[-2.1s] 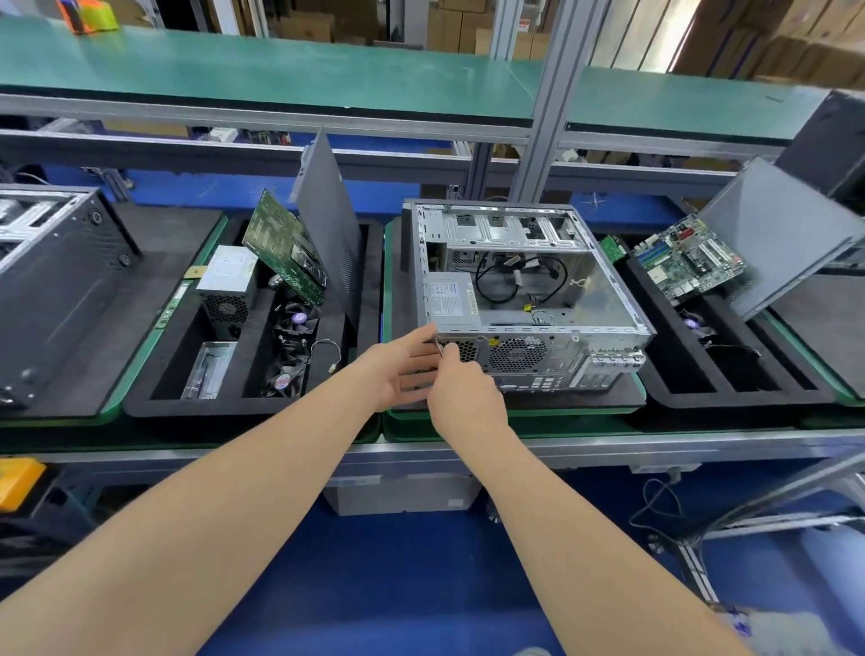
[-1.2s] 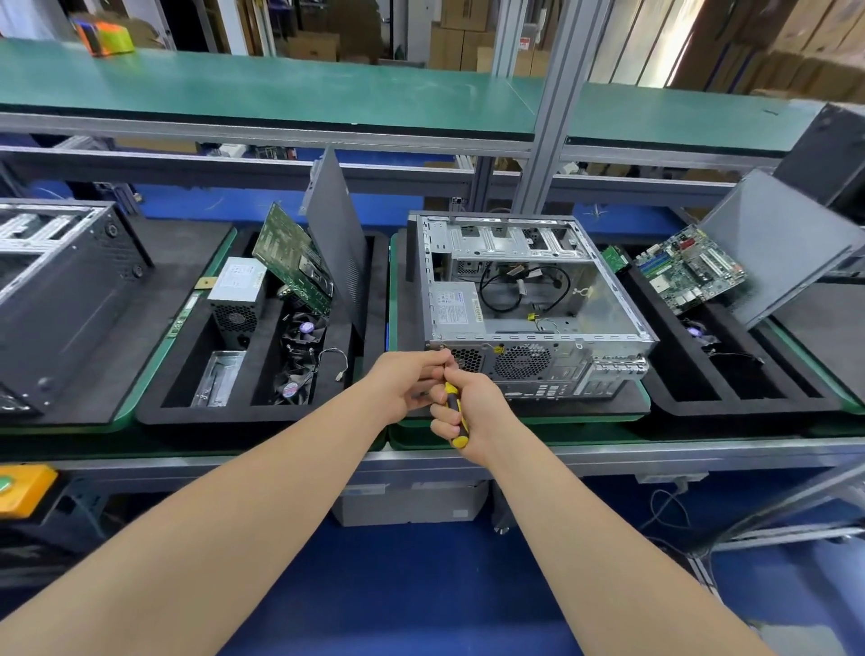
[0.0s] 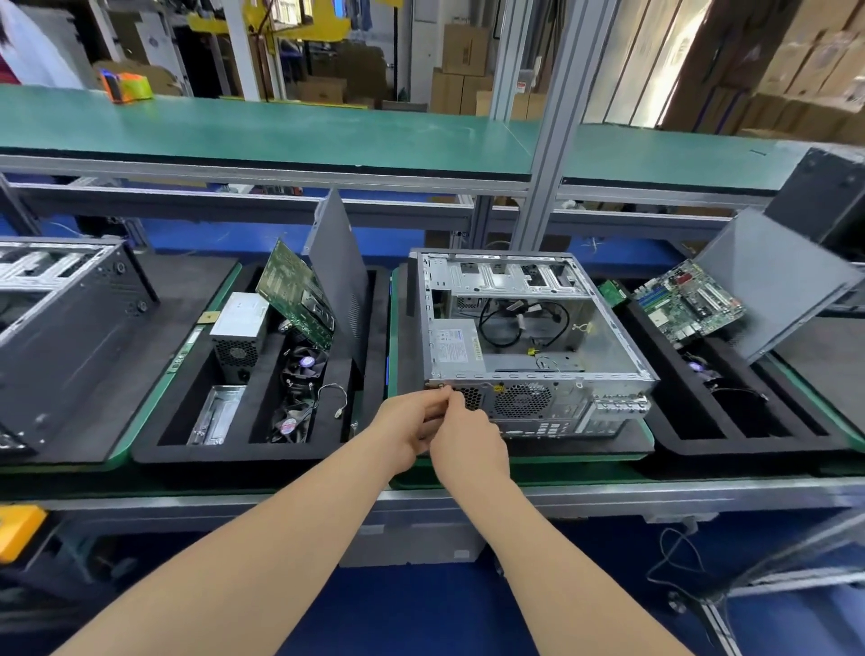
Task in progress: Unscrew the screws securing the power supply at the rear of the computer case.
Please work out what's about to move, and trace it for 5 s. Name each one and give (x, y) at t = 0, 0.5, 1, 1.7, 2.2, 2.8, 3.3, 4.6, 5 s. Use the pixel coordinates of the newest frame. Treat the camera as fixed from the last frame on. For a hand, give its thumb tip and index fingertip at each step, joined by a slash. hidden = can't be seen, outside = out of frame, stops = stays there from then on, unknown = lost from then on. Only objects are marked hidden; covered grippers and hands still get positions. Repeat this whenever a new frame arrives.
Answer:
yellow and black screwdriver: (453, 451) (454, 447) (454, 450) (456, 455) (458, 454) (461, 453) (449, 460) hidden (461, 483)
right hand: (450, 424)/(455, 394) (442, 408)/(432, 417) (448, 420)/(451, 400) (450, 397)/(440, 431) (451, 416)/(441, 432) (453, 403)/(435, 430) (444, 418)/(430, 431) (451, 407)/(441, 413) (451, 408)/(441, 429)

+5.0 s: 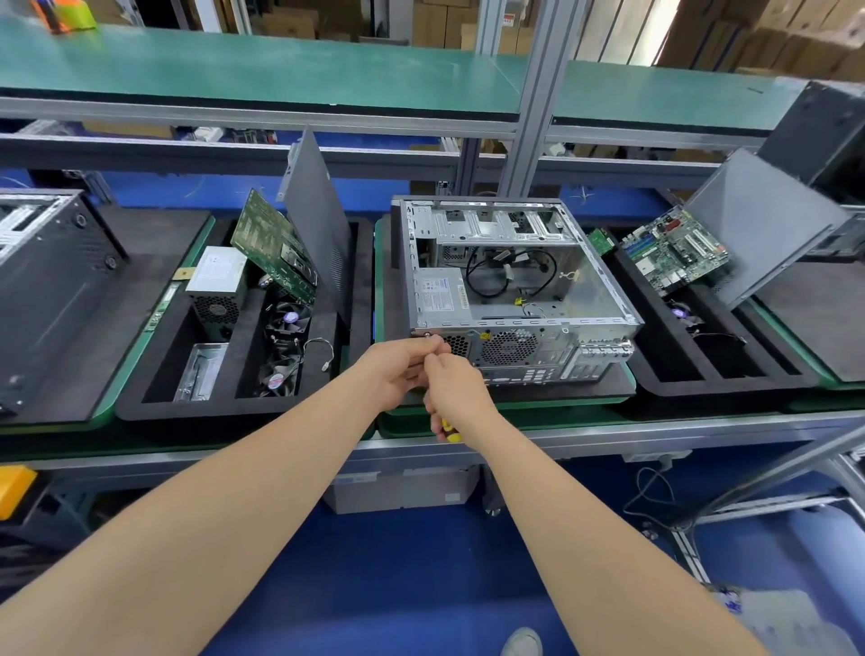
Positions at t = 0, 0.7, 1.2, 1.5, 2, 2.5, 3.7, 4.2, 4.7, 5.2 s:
yellow and black screwdriver: (449, 427) (434, 409) (443, 430) (442, 397) (445, 435) (449, 433) (447, 439) (439, 400) (445, 431) (446, 424)
right hand: (438, 356)/(429, 377) (429, 365)/(416, 381) (435, 364)/(420, 385) (432, 354)/(422, 369) (438, 361)/(422, 383) (438, 362)/(431, 378) (437, 362)/(434, 358) (431, 354)/(416, 363) (438, 359)/(423, 377) (438, 351)/(426, 355)

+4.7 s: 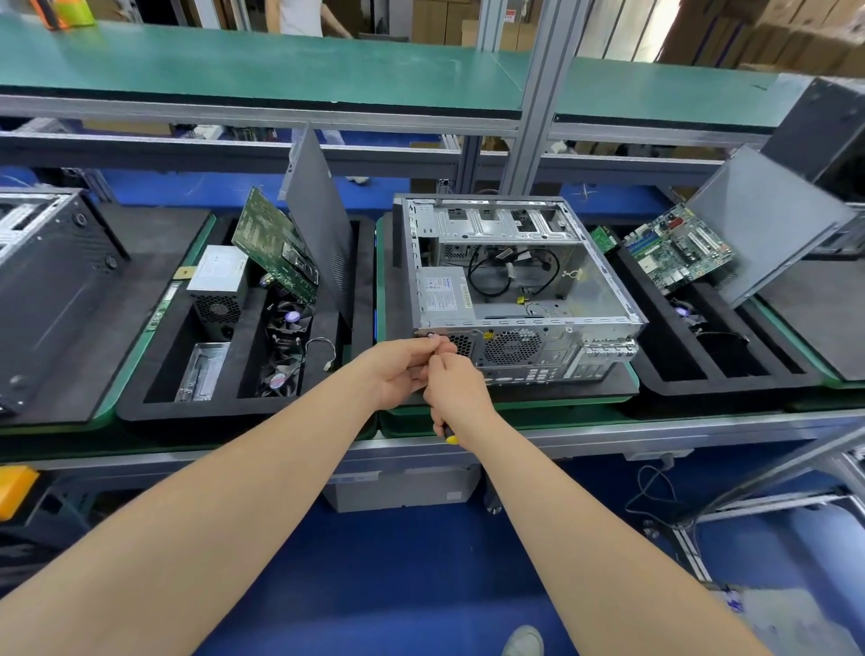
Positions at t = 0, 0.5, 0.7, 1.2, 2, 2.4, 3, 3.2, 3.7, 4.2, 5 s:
yellow and black screwdriver: (449, 431) (449, 424) (445, 397) (441, 402) (442, 402) (442, 399) (451, 417) (447, 418) (447, 418) (447, 392) (443, 407)
right hand: (441, 359)/(427, 377) (441, 351)/(429, 354) (434, 342)/(419, 370) (430, 357)/(418, 368) (431, 354)/(422, 371) (431, 363)/(422, 362) (444, 366)/(430, 386) (443, 368)/(429, 387) (438, 371)/(426, 389) (435, 354)/(417, 361) (428, 362)/(414, 370)

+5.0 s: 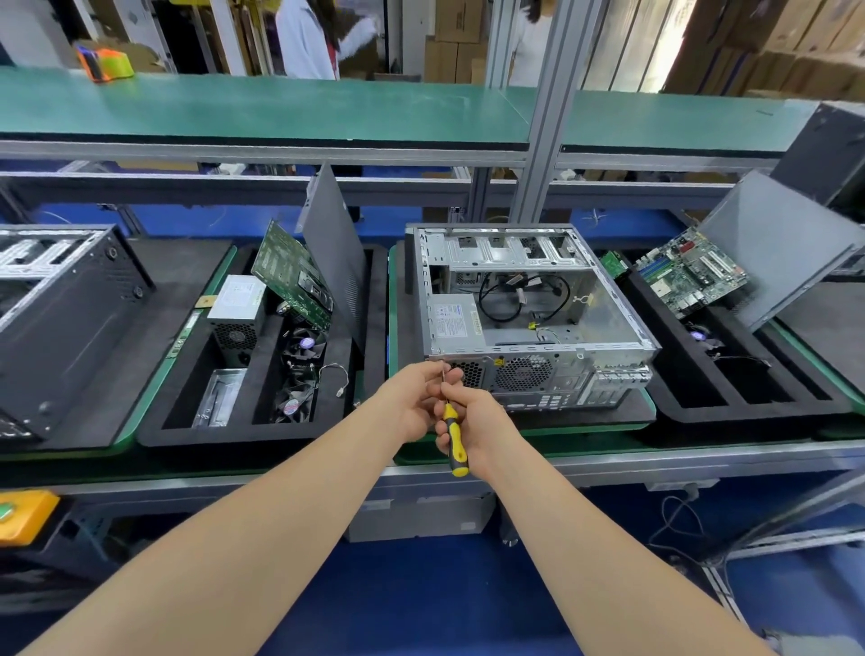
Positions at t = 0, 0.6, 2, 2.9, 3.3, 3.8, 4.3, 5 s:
yellow and black screwdriver: (454, 434) (467, 458) (716, 452) (725, 416) (707, 359) (607, 348) (488, 414) (452, 481)
left hand: (448, 368)/(461, 376) (450, 388)/(459, 394) (702, 415)/(701, 417) (706, 383)/(697, 384) (723, 330)/(740, 324) (624, 314)/(634, 321) (453, 362)/(461, 366) (444, 437)/(441, 425)
right hand: (438, 389)/(425, 397) (447, 408)/(436, 421) (691, 416)/(691, 419) (722, 392)/(707, 388) (713, 330)/(699, 321) (607, 318)/(597, 302) (460, 375)/(456, 394) (445, 451)/(428, 460)

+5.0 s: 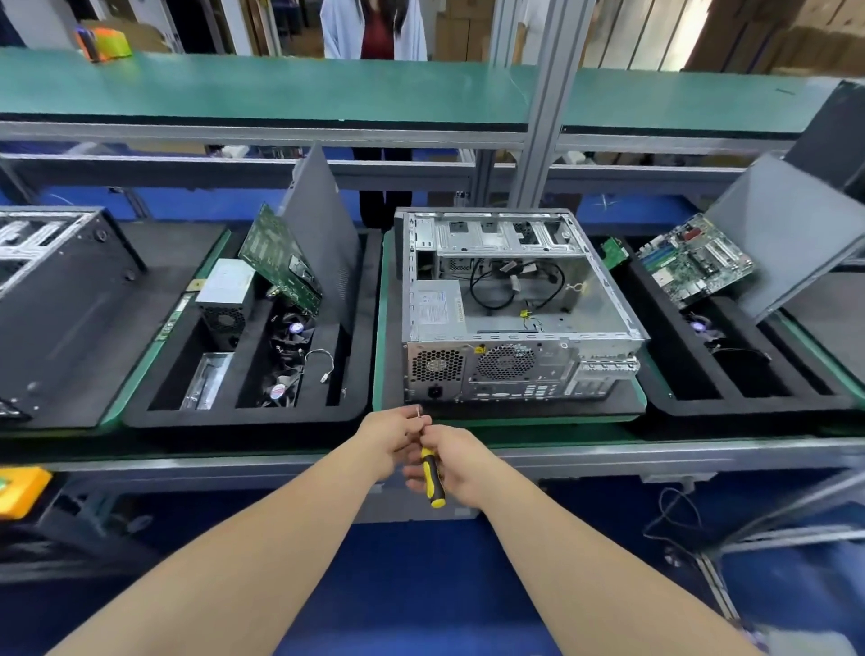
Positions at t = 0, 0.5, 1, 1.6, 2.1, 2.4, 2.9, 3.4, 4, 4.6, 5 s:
yellow and black screwdriver: (430, 469) (427, 460) (415, 460) (416, 461) (412, 461) (419, 458) (420, 457) (417, 463) (419, 475) stops
left hand: (424, 425)/(423, 413) (417, 414)/(419, 403) (412, 414)/(416, 404) (412, 412)/(414, 403) (411, 407)/(417, 408) (410, 319)/(405, 323) (436, 326)/(405, 307) (433, 334)/(410, 310) (420, 361)/(409, 356) (410, 428)/(421, 424) (416, 420)/(422, 420)
right hand: (425, 439)/(407, 448) (420, 427)/(405, 431) (415, 431)/(396, 432) (411, 432)/(403, 434) (404, 430)/(406, 425) (410, 425)/(408, 423) (413, 423)/(405, 426) (414, 428)/(404, 430) (413, 438)/(398, 448) (414, 442)/(403, 448) (406, 440)/(409, 439)

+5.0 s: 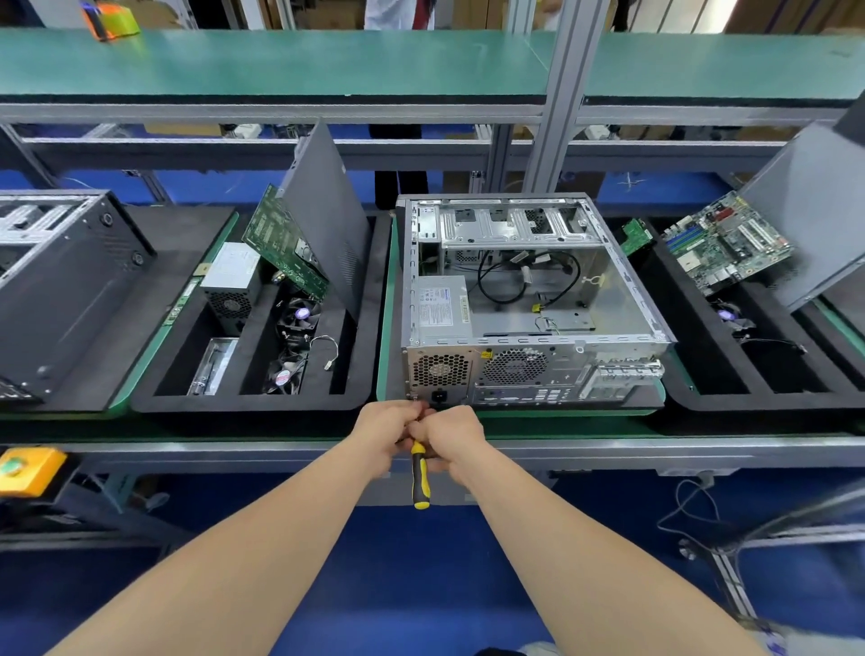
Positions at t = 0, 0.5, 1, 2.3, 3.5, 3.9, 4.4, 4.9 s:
right hand: (409, 430)/(412, 429) (417, 429)/(406, 447) (427, 428)/(423, 447) (424, 429)/(416, 445) (420, 430)/(409, 444) (426, 434)/(428, 423) (424, 416)/(404, 441) (417, 426)/(399, 442)

